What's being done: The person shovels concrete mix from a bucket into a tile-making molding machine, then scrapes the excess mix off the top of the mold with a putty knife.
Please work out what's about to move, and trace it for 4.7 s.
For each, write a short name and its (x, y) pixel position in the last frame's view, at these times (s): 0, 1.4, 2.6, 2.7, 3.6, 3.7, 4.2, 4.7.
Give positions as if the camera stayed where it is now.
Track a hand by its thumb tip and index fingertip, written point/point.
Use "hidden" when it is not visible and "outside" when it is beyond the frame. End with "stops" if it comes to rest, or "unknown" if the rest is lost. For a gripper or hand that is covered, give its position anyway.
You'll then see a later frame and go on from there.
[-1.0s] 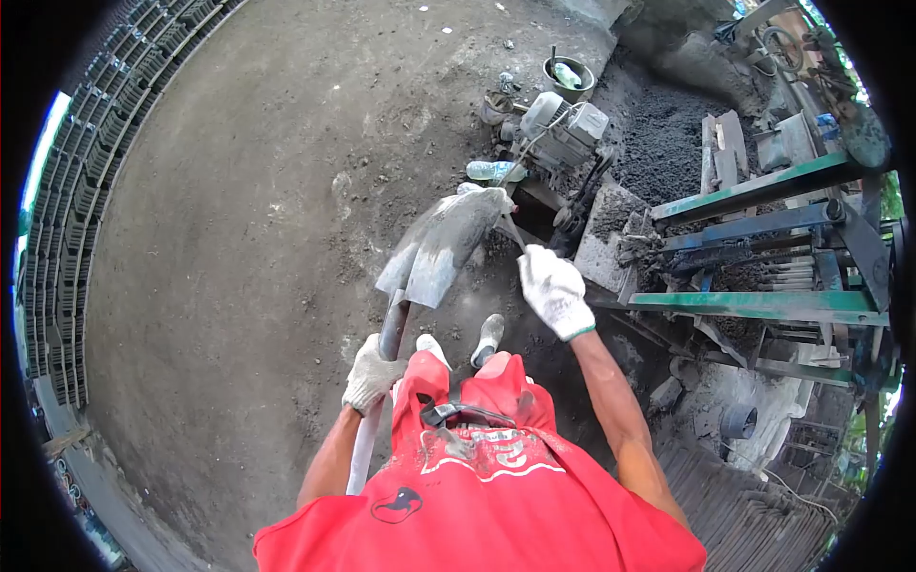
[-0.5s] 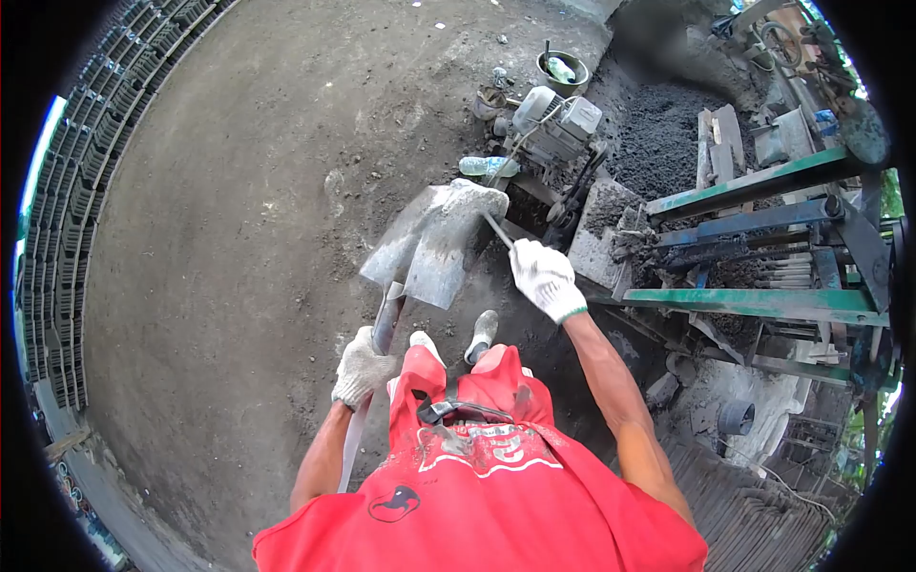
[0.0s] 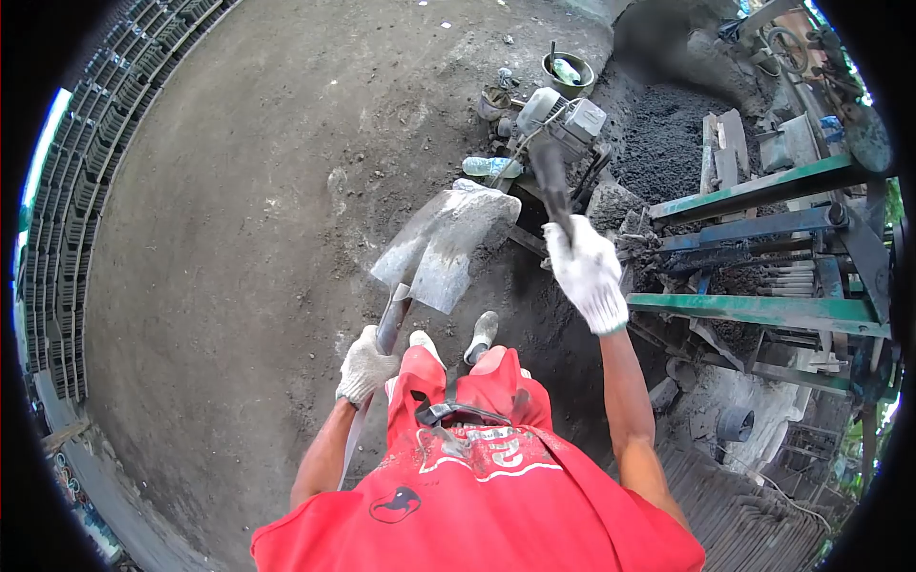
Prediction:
metal shovel with blue grip: (406, 282) (413, 275) (430, 295) (431, 298) (435, 314) (443, 311) (458, 317) (508, 299)
flat metal putty knife: (554, 190) (528, 235) (555, 214) (532, 211) (487, 236) (496, 234) (545, 234) (698, 348)
left hand: (398, 354)/(381, 337) (390, 347)/(379, 327) (402, 363)/(400, 350) (404, 353)/(396, 337) (395, 345)/(389, 339) (399, 343)/(393, 337) (414, 344)/(407, 338) (471, 344)/(460, 330)
right hand: (554, 227)/(561, 227) (533, 273)/(539, 269) (553, 250)/(562, 249) (537, 250)/(545, 246) (512, 267)/(519, 259) (510, 270)/(520, 265) (549, 265)/(554, 271) (681, 370)/(680, 374)

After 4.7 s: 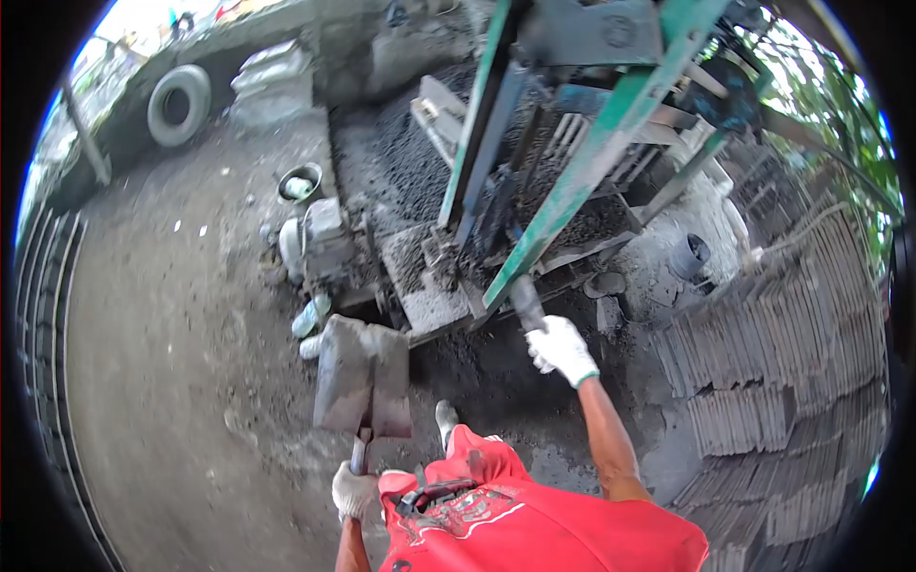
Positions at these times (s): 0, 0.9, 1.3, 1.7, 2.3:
metal shovel with blue grip: (365, 420) (324, 428) (151, 412) (44, 326) (85, 206)
flat metal putty knife: (527, 305) (616, 175) hidden hidden hidden
left hand: (372, 474)/(358, 471) (354, 480)/(344, 481) (181, 446)/(176, 447) (65, 317)/(61, 313) (90, 205)/(92, 201)
right hand: (532, 335)/(536, 339) (603, 184)/(633, 173) (397, 386)/(411, 369) (259, 291)/(272, 296) (186, 196)/(186, 206)

